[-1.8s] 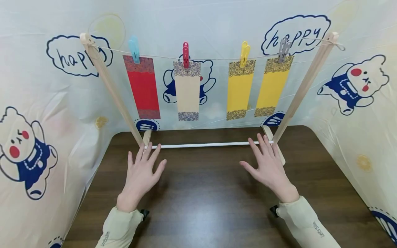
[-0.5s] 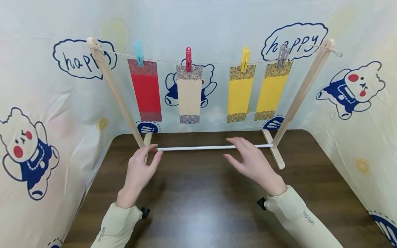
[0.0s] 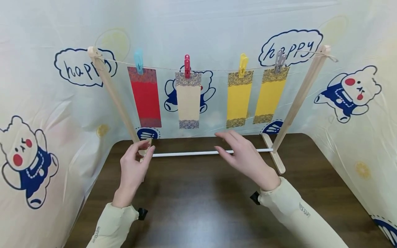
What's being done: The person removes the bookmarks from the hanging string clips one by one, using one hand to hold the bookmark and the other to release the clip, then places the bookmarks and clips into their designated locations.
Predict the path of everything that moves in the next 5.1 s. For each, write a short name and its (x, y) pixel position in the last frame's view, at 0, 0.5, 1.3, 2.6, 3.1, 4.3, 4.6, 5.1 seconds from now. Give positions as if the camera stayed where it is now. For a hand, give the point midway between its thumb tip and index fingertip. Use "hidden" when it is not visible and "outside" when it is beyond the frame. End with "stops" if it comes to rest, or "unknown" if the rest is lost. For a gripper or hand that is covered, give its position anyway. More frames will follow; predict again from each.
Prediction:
light blue clothespin: (139, 62) (139, 62) (139, 62) (139, 62) (139, 62) (140, 60) (140, 58) (135, 54)
left hand: (145, 145) (135, 131) (127, 113) (132, 105) (133, 105) (134, 106) (133, 108) (132, 112)
right hand: (209, 142) (196, 120) (157, 82) (127, 52) (129, 54) (130, 48) (130, 45) (126, 42)

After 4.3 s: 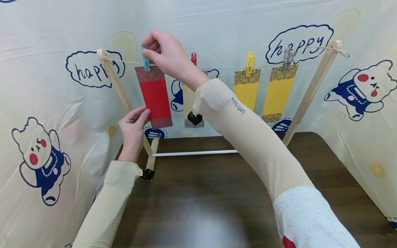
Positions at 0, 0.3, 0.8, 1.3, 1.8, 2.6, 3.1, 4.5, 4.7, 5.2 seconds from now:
red bookmark: (154, 98) (154, 99) (153, 102) (150, 106) (151, 113) (160, 129) (161, 136) (167, 152) (167, 155) (166, 156)
light blue clothespin: (146, 61) (147, 59) (141, 55) (147, 58) (164, 71) (192, 98) (209, 110) (251, 136) (255, 140) (262, 149)
left hand: (141, 106) (140, 108) (139, 112) (137, 116) (138, 123) (146, 138) (146, 145) (151, 159) (151, 160) (151, 163)
right hand: (137, 49) (137, 46) (133, 43) (139, 48) (158, 65) (186, 94) (202, 107) (246, 134) (250, 137) (257, 147)

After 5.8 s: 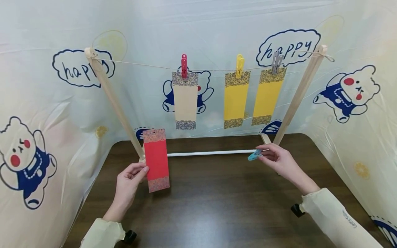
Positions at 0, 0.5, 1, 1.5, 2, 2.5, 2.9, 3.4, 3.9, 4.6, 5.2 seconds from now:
red bookmark: (156, 161) (157, 164) (157, 167) (159, 173) (160, 179) (159, 184) (159, 187) (159, 189) stops
light blue clothespin: (255, 156) (256, 159) (256, 163) (255, 165) (254, 166) (255, 169) (255, 170) (255, 171) (256, 173) (255, 176) (255, 178)
left hand: (141, 166) (141, 169) (142, 172) (144, 176) (145, 180) (146, 185) (145, 188) (145, 191) (144, 191) (149, 180) (150, 179)
right hand: (252, 154) (256, 159) (257, 164) (255, 167) (253, 168) (254, 170) (252, 171) (252, 173) (254, 174) (252, 178) (251, 177)

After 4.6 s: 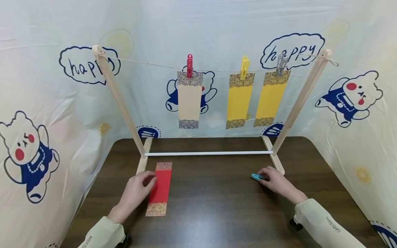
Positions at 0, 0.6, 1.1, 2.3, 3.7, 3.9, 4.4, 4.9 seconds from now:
left hand: (150, 178) (151, 178) (154, 174) (161, 145) (170, 117) (169, 113) (171, 109) (172, 109)
right hand: (253, 179) (252, 178) (246, 171) (229, 136) (201, 87) (199, 81) (194, 63) (184, 59)

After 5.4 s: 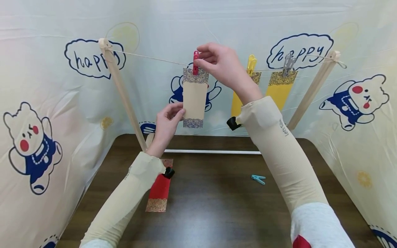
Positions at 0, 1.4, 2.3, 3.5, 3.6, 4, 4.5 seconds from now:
cream bookmark: (195, 100) (195, 99) (193, 103) (193, 119) (192, 120) (191, 127) (190, 136)
red clothespin: (196, 63) (199, 61) (201, 55) (225, 77) (227, 81) (234, 94) (236, 108)
left hand: (178, 107) (180, 108) (178, 111) (177, 127) (177, 128) (176, 135) (174, 144)
right hand: (189, 56) (193, 53) (195, 48) (221, 74) (223, 78) (228, 89) (232, 107)

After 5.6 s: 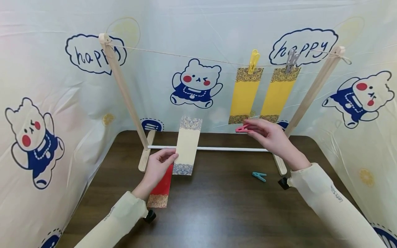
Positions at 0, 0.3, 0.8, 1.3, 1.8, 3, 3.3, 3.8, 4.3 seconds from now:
cream bookmark: (187, 146) (185, 150) (181, 154) (177, 160) (176, 168) (165, 183) stops
red clothespin: (243, 130) (244, 137) (247, 147) (252, 155) (252, 162) (249, 167) (249, 168) stops
left hand: (172, 153) (171, 157) (166, 160) (163, 167) (162, 173) (151, 187) stops
right hand: (241, 129) (243, 138) (246, 150) (249, 158) (249, 164) (245, 171) (245, 172) (245, 173) (244, 175)

